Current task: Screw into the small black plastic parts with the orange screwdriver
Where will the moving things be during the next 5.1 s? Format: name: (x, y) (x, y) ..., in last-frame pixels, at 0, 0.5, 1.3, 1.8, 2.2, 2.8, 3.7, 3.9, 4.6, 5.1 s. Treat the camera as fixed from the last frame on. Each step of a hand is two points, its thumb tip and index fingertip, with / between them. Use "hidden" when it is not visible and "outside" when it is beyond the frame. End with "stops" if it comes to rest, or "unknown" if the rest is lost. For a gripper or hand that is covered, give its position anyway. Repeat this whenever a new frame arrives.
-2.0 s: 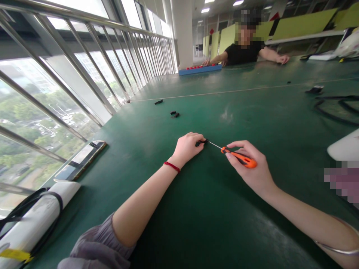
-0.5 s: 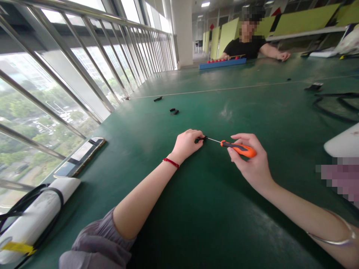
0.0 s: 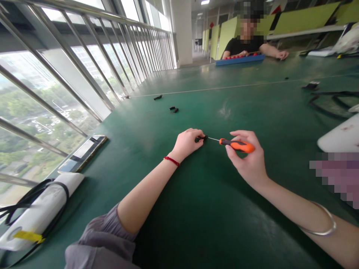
right hand: (227, 147)/(231, 137) (228, 147)/(231, 138) (224, 146)/(227, 140) (227, 146)/(230, 138) (228, 145)/(232, 136) (224, 147)/(227, 143) (224, 147)/(226, 144) (226, 146)/(230, 136) (224, 148)/(226, 142) (226, 146)/(229, 138)

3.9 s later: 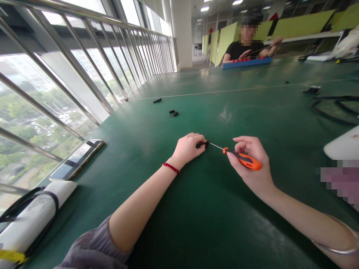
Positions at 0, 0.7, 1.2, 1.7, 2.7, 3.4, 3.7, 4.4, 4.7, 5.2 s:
left hand: (203, 146)/(205, 145) (203, 146)/(205, 145) (203, 146)/(205, 145) (202, 145)/(205, 145) (204, 144)/(202, 137) (203, 143)/(205, 142) (203, 143)/(204, 142) (204, 143)/(206, 142) stops
right hand: (229, 153)/(233, 143) (227, 156)/(229, 149) (229, 154)/(232, 146) (229, 152)/(235, 143) (229, 153)/(229, 152) (229, 153)/(228, 154) (230, 153)/(229, 153) (228, 154)/(229, 151) (227, 155)/(230, 148) (227, 154)/(231, 144)

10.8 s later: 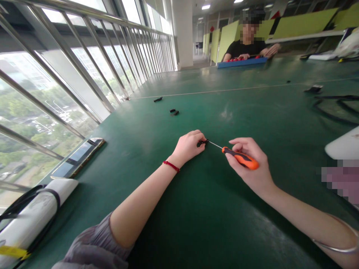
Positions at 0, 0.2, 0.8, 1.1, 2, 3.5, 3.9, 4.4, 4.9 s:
right hand: (228, 154)/(230, 146) (228, 153)/(230, 151) (228, 154)/(231, 146) (228, 154)/(228, 151) (229, 152)/(233, 143) (225, 153)/(225, 152) (224, 153)/(224, 152) (224, 154)/(225, 153) (227, 152)/(225, 149)

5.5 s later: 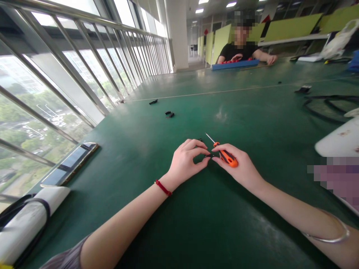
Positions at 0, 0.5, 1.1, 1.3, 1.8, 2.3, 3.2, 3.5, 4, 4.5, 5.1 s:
small black plastic part: (211, 155) (211, 156) (199, 141) (199, 142) (129, 143) (103, 155) stops
left hand: (208, 157)/(210, 156) (207, 159)/(208, 157) (196, 148)/(197, 147) (196, 147)/(197, 147) (129, 148)/(129, 148) (104, 158)/(101, 158) (99, 157)/(96, 155) stops

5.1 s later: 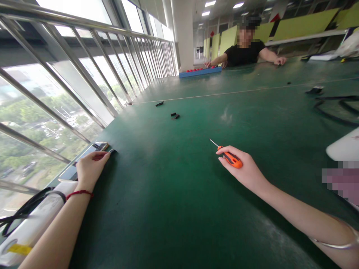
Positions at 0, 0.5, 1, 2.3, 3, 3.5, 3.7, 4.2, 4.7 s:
orange and black screwdriver: (226, 155) (226, 155) (226, 154) (229, 153) (238, 156) stops
small black plastic part: (112, 152) (111, 151) (112, 151) (202, 143) stops
left hand: (110, 155)/(107, 154) (110, 155)/(107, 154) (112, 154)/(109, 152) (204, 146)/(206, 144) (205, 145)/(208, 144) stops
right hand: (220, 160)/(217, 157) (220, 160)/(218, 157) (221, 160)/(218, 158) (221, 157)/(218, 155) (230, 156)/(228, 155) (231, 155)/(230, 155) (230, 155)/(229, 155) (231, 153)/(230, 157) (230, 152)/(230, 154)

